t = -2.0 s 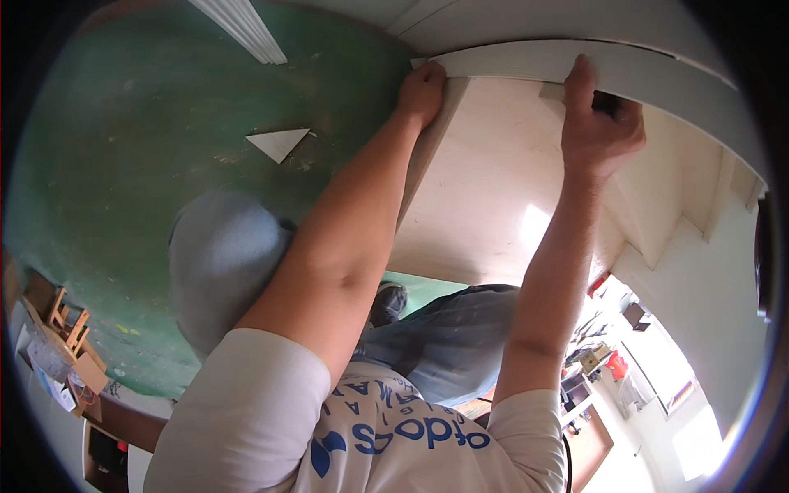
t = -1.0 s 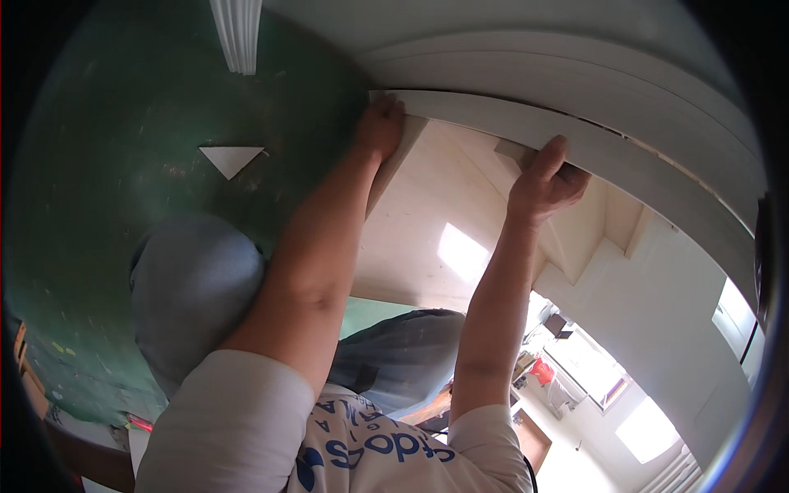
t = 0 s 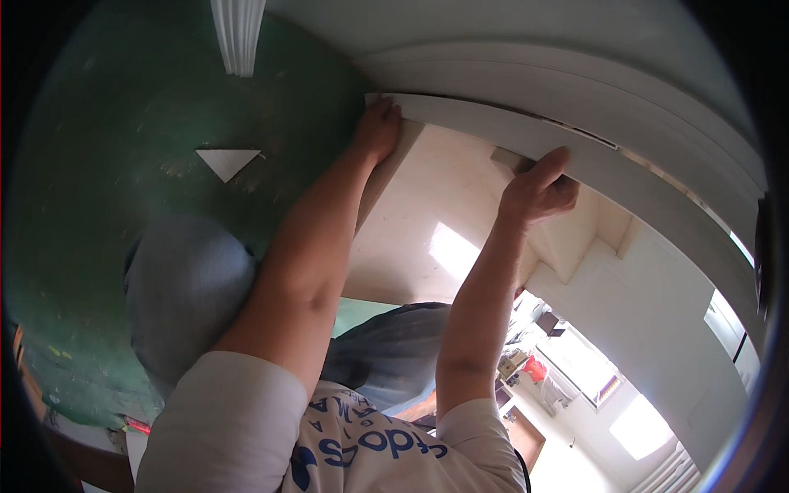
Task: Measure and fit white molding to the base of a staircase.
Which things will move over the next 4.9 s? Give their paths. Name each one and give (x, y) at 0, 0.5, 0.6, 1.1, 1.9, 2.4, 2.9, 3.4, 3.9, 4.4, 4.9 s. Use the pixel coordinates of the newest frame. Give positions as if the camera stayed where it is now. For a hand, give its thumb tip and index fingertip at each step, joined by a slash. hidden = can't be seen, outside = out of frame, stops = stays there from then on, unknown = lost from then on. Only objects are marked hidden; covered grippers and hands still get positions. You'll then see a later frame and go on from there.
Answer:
left hand: (396, 105)/(390, 97) (396, 109)/(390, 100) (398, 108)/(390, 99) (399, 109)/(391, 98) (395, 102)/(389, 94) (394, 105)/(396, 95) (462, 98)/(429, 84) (472, 86)/(431, 75) (485, 97)/(442, 87) (475, 96)/(438, 78) (485, 112)/(442, 98)
right hand: (565, 148)/(545, 156) (563, 153)/(537, 175) (563, 153)/(538, 175) (559, 146)/(535, 174) (556, 139)/(536, 154) (548, 131)/(529, 146) (536, 125)/(525, 154) (509, 166)/(507, 179) (436, 235)/(440, 247) stops

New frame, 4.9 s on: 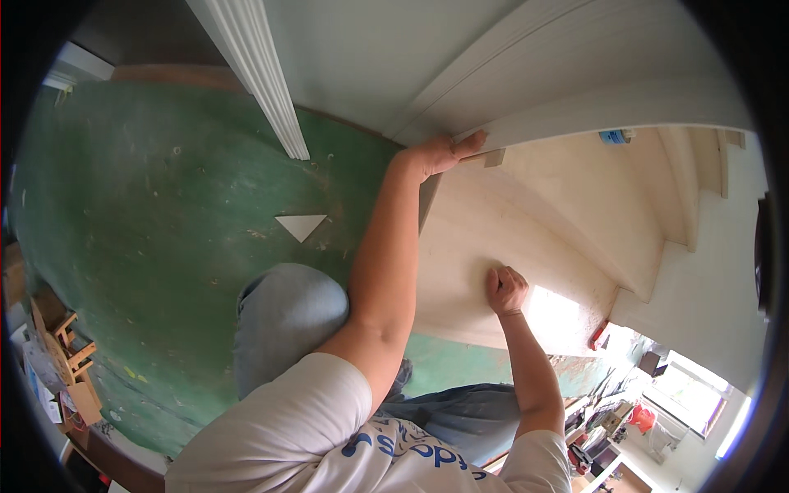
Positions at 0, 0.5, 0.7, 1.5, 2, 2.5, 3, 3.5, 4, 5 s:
left hand: (485, 138)/(461, 144) (488, 138)/(469, 146) (498, 133)/(447, 144) (500, 131)/(453, 140) (463, 142)/(436, 158) (459, 148)/(435, 153) (458, 149)/(435, 153) (459, 147)/(436, 151) stops

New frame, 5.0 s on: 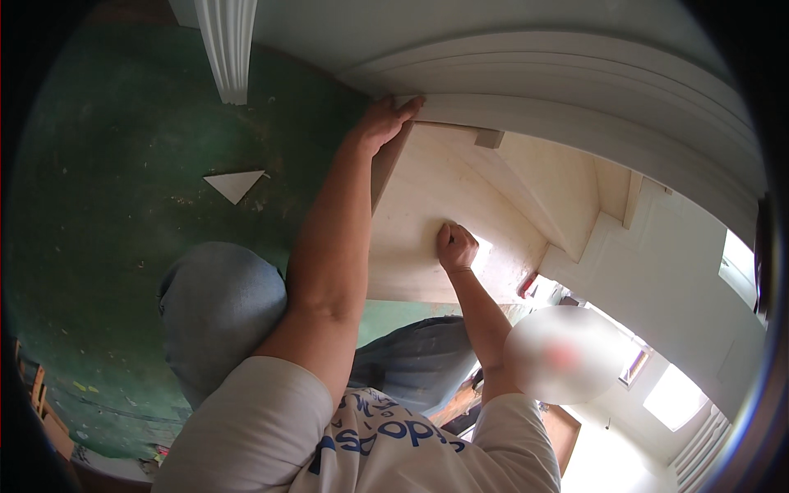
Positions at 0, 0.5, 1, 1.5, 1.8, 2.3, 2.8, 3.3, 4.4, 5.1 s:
left hand: (425, 98)/(393, 98) (423, 98)/(389, 100) (422, 100)/(390, 101) (411, 99)/(385, 97) (405, 96)/(390, 97) (395, 91)/(388, 102) (377, 80)/(373, 90) (377, 80)/(373, 92) (386, 84)/(378, 94) (392, 86)/(382, 94)

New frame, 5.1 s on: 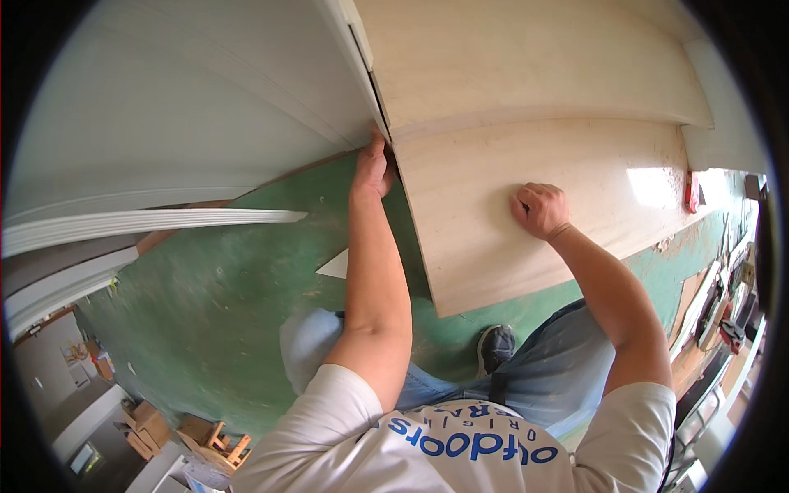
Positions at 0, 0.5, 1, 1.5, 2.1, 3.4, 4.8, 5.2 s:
left hand: (375, 124)/(392, 128) (380, 123)/(397, 127) (387, 122)/(402, 126) (397, 117)/(408, 128) (401, 116)/(398, 140) (415, 118)/(411, 133) (405, 176)/(414, 186) (359, 167)/(369, 175)
right hand: (515, 197)/(526, 205) (520, 196)/(529, 205) (521, 191)/(534, 202) (527, 190)/(539, 201) (529, 186)/(539, 197) (399, 68)/(431, 77) (392, 75)/(422, 81) (347, 96)/(359, 98)

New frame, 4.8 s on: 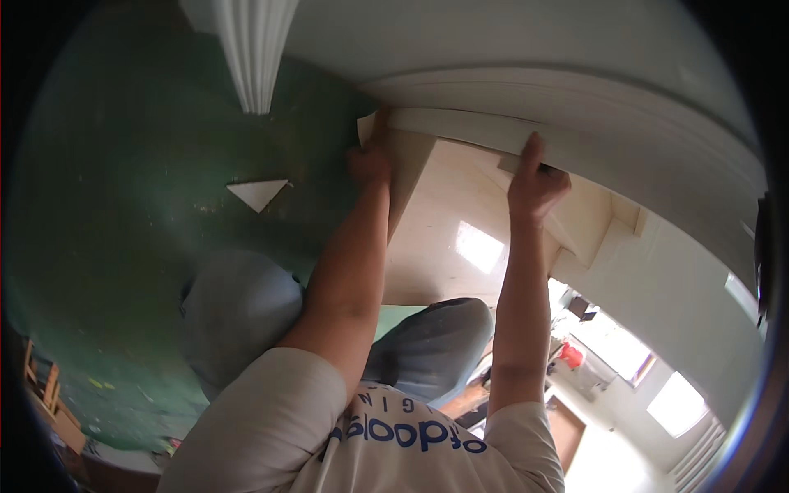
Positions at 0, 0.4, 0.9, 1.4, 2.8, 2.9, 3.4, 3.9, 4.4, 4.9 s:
left hand: (371, 139)/(364, 150) (333, 96)/(327, 106) (340, 201)/(322, 194) (396, 447)/(383, 412) (597, 434)/(597, 438) (594, 428)/(593, 432) (583, 392)/(580, 393) (571, 376)/(569, 377) (541, 355)/(540, 355) (521, 344)/(520, 345)
right hand: (539, 133)/(534, 147) (525, 120)/(522, 126) (641, 372)/(641, 363) (562, 477)/(560, 468) (563, 443)/(559, 445) (568, 434)/(565, 436) (585, 405)/(582, 406) (583, 375)/(580, 374) (522, 373)/(515, 373) (494, 366)/(487, 374)

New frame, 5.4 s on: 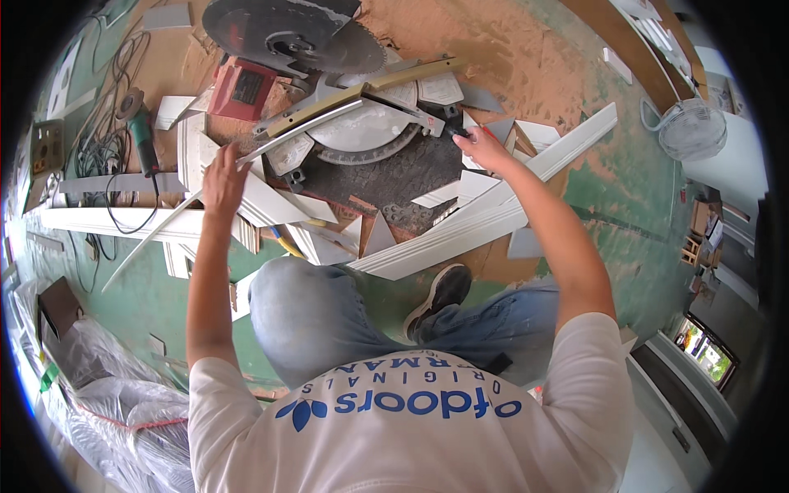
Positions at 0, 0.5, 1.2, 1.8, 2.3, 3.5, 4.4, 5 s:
miter saw with red handle: (339, 84) (339, 85) (348, 86) (349, 96) stops
small white grooved molding offcut: (436, 195) (436, 195) (436, 195) (436, 195) (436, 195) (440, 195) (373, 112) (367, 110)
left hand: (248, 162)/(236, 143) (279, 143)/(265, 129) (281, 143)/(268, 129) (280, 141)/(265, 131) (280, 141)/(268, 130) (244, 174)/(237, 164) (272, 202)/(262, 200) (273, 202)/(262, 200)
right hand: (455, 138)/(463, 135) (446, 142)/(458, 127) (454, 131)/(453, 135) (444, 140)/(442, 141) (416, 173)/(417, 173) (449, 200)/(445, 189) (385, 117)/(379, 102) (385, 112)/(375, 101)

